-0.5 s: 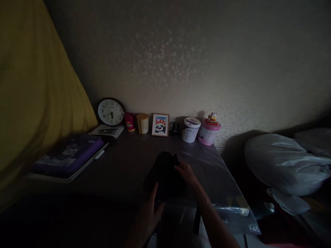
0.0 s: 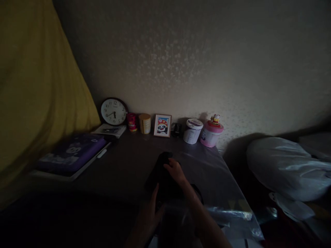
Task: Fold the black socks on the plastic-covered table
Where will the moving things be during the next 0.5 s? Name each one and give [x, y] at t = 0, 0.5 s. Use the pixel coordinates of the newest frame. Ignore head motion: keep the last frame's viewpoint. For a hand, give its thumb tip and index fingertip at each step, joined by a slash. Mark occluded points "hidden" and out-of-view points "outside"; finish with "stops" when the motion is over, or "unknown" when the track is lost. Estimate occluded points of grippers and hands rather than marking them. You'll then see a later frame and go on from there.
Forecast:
right hand: [165, 165]/[166, 159] [158, 169]/[157, 167]

